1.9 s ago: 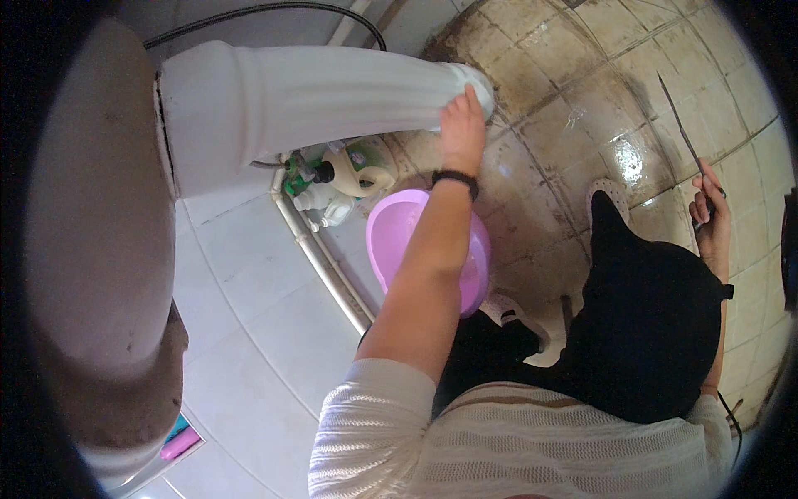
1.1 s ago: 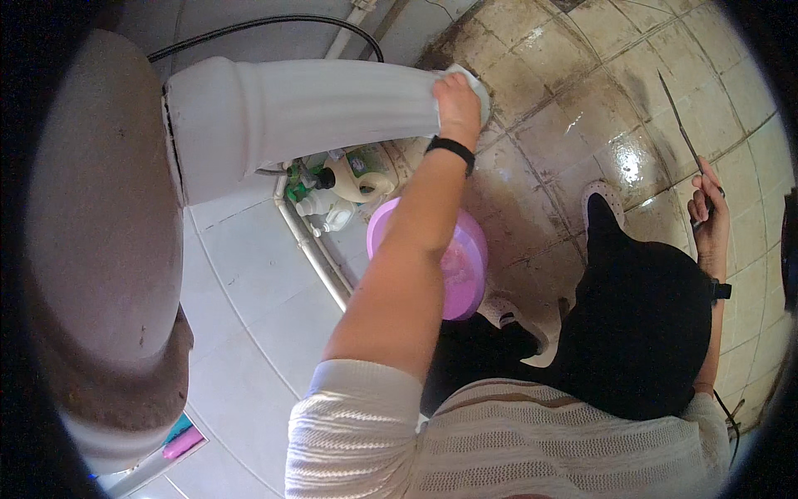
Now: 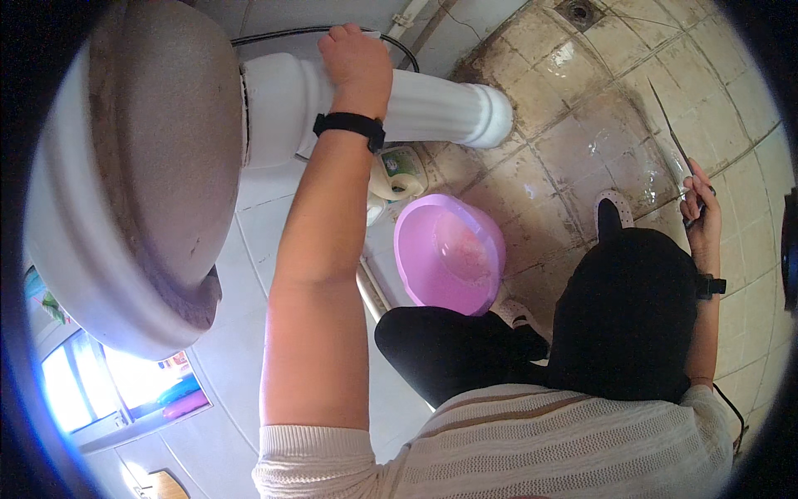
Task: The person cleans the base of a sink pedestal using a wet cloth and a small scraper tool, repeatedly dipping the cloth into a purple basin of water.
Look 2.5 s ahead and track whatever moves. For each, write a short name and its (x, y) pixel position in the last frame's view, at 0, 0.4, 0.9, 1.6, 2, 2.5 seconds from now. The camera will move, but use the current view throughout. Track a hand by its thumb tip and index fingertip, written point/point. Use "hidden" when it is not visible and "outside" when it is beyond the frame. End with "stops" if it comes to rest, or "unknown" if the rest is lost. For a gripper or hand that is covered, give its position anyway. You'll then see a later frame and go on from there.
white cloth: (369, 35) (414, 49) (458, 68) (450, 77) (502, 92) (513, 129)
left hand: (372, 51)/(362, 45) (453, 80)/(445, 80) (448, 79)/(442, 75) (444, 90)/(435, 73) (495, 99)/(492, 87) (505, 136)/(510, 120)

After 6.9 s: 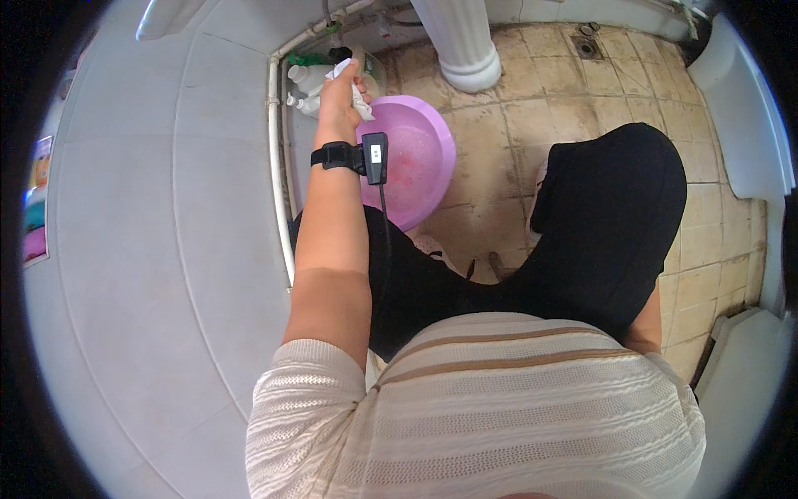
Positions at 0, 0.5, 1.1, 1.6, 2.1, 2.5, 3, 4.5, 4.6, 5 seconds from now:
white cloth: (357, 95) (346, 70) (347, 107) (353, 116) (378, 91) (383, 88) (384, 70) (483, 36) stops
metal scraper: hidden hidden (575, 142) (562, 117) (567, 108) (563, 107) (557, 120) stops
left hand: (356, 62)/(353, 68) (332, 60)/(344, 71) (348, 77)/(350, 83) (355, 87)/(358, 92) (378, 66)/(382, 70) (380, 65)/(384, 70) (378, 41)/(390, 44) (463, 6)/(469, 13) stops

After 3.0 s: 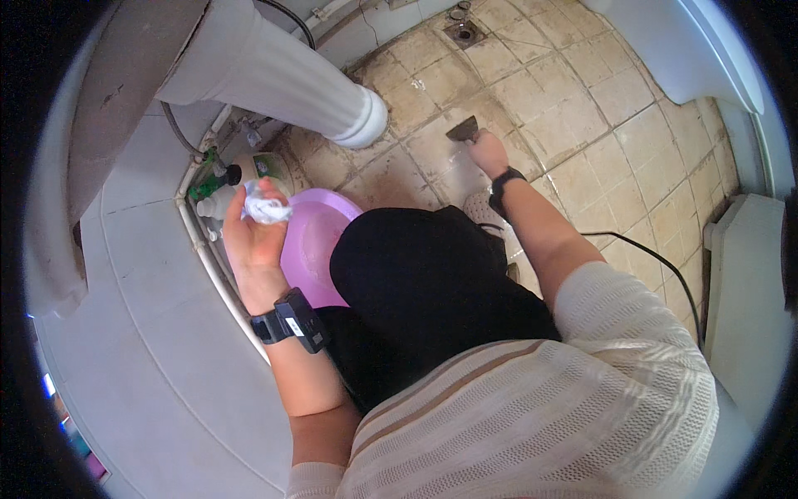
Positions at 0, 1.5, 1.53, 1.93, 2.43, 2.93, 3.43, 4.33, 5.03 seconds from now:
white cloth: (266, 207) (342, 110) (343, 111) (341, 117) (350, 101) (345, 112) (345, 107) (354, 101) (344, 104)
metal scraper: (465, 131) (460, 130) (460, 128) (461, 134) (462, 108) stops
left hand: (245, 182)/(258, 175) (305, 91)/(318, 89) (304, 92)/(317, 89) (304, 94)/(318, 92) (318, 82)/(329, 82) (309, 87)/(321, 89) (308, 87)/(317, 87) (315, 77)/(324, 77) (305, 84)/(316, 85)
right hand: (474, 139)/(475, 134) (471, 144)/(474, 139) (472, 145)/(475, 139) (475, 160)/(477, 152) (473, 123)/(475, 118) (472, 131)/(474, 123) (472, 136)/(474, 130) (476, 126)/(485, 134) (471, 133)/(474, 135)

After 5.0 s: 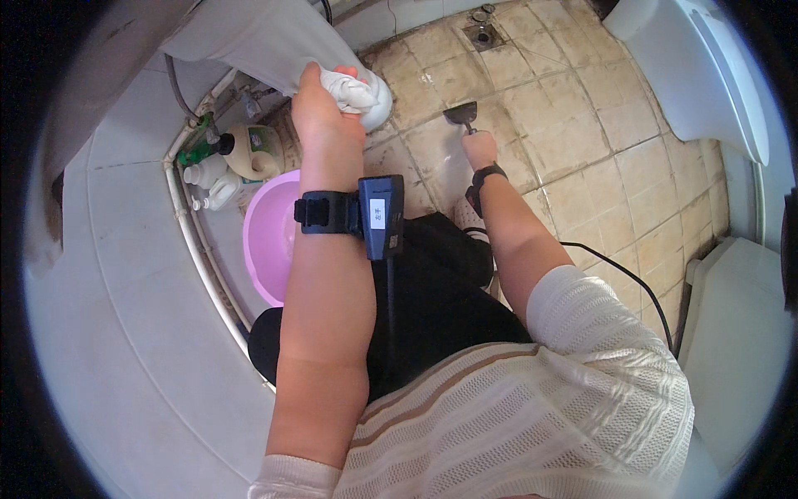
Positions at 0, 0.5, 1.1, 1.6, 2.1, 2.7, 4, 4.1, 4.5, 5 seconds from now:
white cloth: (347, 91) (312, 108) (324, 97) (326, 100) (339, 91) (324, 101) (338, 95) (335, 99) (347, 87) (351, 88)
metal scraper: (463, 115) (448, 109) (460, 111) (457, 116) (467, 105) (445, 123) (458, 129) (470, 148) (490, 124) (476, 110)
left hand: (311, 65)/(321, 68) (286, 85)/(280, 89) (296, 69)/(287, 74) (298, 70)/(287, 73) (310, 65)/(302, 69) (291, 77)/(286, 80) (307, 66)/(301, 65) (300, 70)/(299, 70) (321, 57)/(316, 60) (324, 51)/(326, 54)
right hand: (468, 137)/(471, 139) (456, 129)/(458, 133) (464, 133)/(466, 138) (459, 134)/(463, 140) (469, 127)/(472, 131) (453, 151)/(455, 154) (471, 148)/(476, 153) (482, 173)/(487, 177) (496, 144)/(501, 150) (484, 129)/(488, 131)

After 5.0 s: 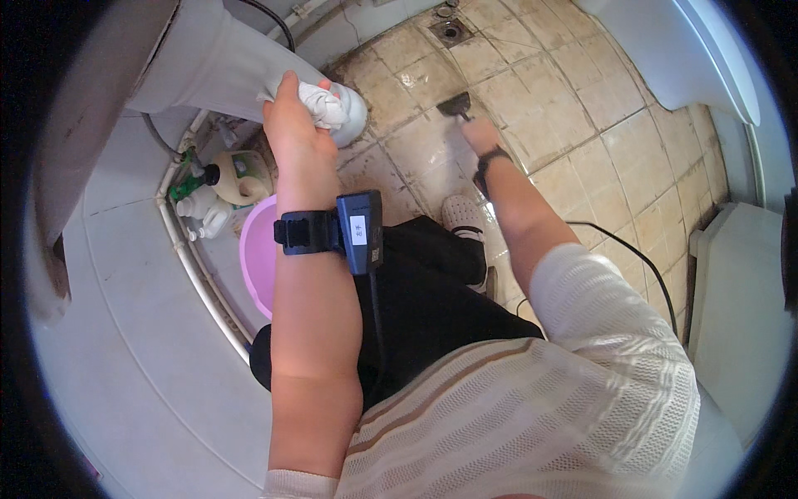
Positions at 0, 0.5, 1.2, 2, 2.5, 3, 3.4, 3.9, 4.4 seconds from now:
white cloth: (319, 105) (321, 102) (310, 115) (197, 248) (207, 287) (207, 306) (218, 319) (197, 279) (219, 314)
metal scraper: (456, 106) (463, 107) (457, 119) (445, 193) (450, 170) (387, 185) (357, 168) (352, 171) (323, 151)
left hand: (286, 74)/(291, 75) (289, 74)/(296, 77) (278, 89)/(274, 92) (169, 243)/(175, 231) (184, 285)/(189, 274) (187, 304)/(192, 291) (199, 318)/(204, 305) (172, 278)/(180, 260) (201, 314)/(209, 300)
right hand: (466, 124)/(471, 126) (469, 121)/(477, 127) (467, 135)/(473, 137) (466, 211)/(460, 195) (465, 180)/(464, 176) (411, 189)/(408, 178) (372, 176)/(371, 167) (370, 174)/(369, 168) (337, 151)/(340, 146)

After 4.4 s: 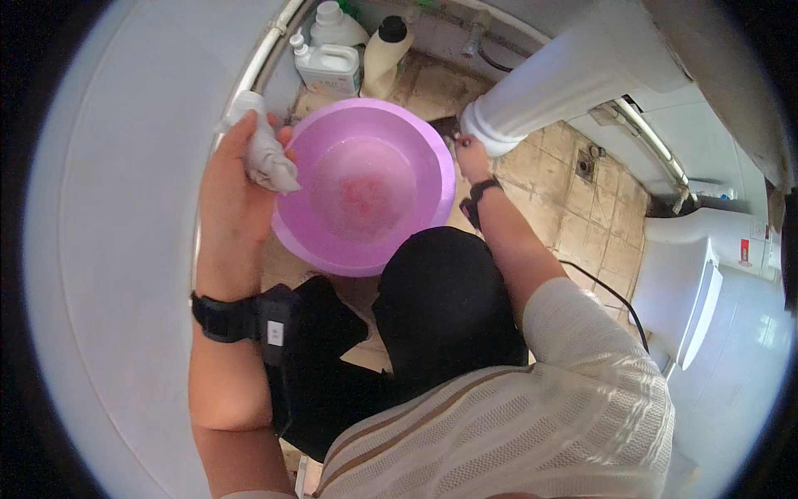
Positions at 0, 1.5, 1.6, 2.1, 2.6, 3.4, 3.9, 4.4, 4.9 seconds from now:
white cloth: (264, 147) (248, 144) (250, 146) (250, 136) (251, 142) (248, 145) (241, 144) (242, 139) (223, 147)
metal scraper: (446, 127) (450, 117) (448, 115) (405, 146) (407, 106) (418, 98) (454, 86) (446, 128) (451, 101)
purple plastic basin: (363, 187) (363, 187) (363, 187) (333, 201) (328, 197) stops
left hand: (249, 118)/(265, 115) (240, 114)/(250, 115) (239, 114)/(249, 114) (241, 104)/(248, 105) (245, 113)/(253, 116) (241, 114)/(249, 117) (233, 116)/(243, 120) (235, 107)/(244, 111) (215, 119)/(226, 119)
right hand: (458, 141)/(460, 139) (464, 132)/(465, 130) (453, 129)/(456, 127) (416, 160)/(417, 153) (422, 120)/(425, 117) (437, 104)/(436, 100) (465, 101)/(468, 103) (461, 139)/(460, 139) (462, 111)/(463, 113)

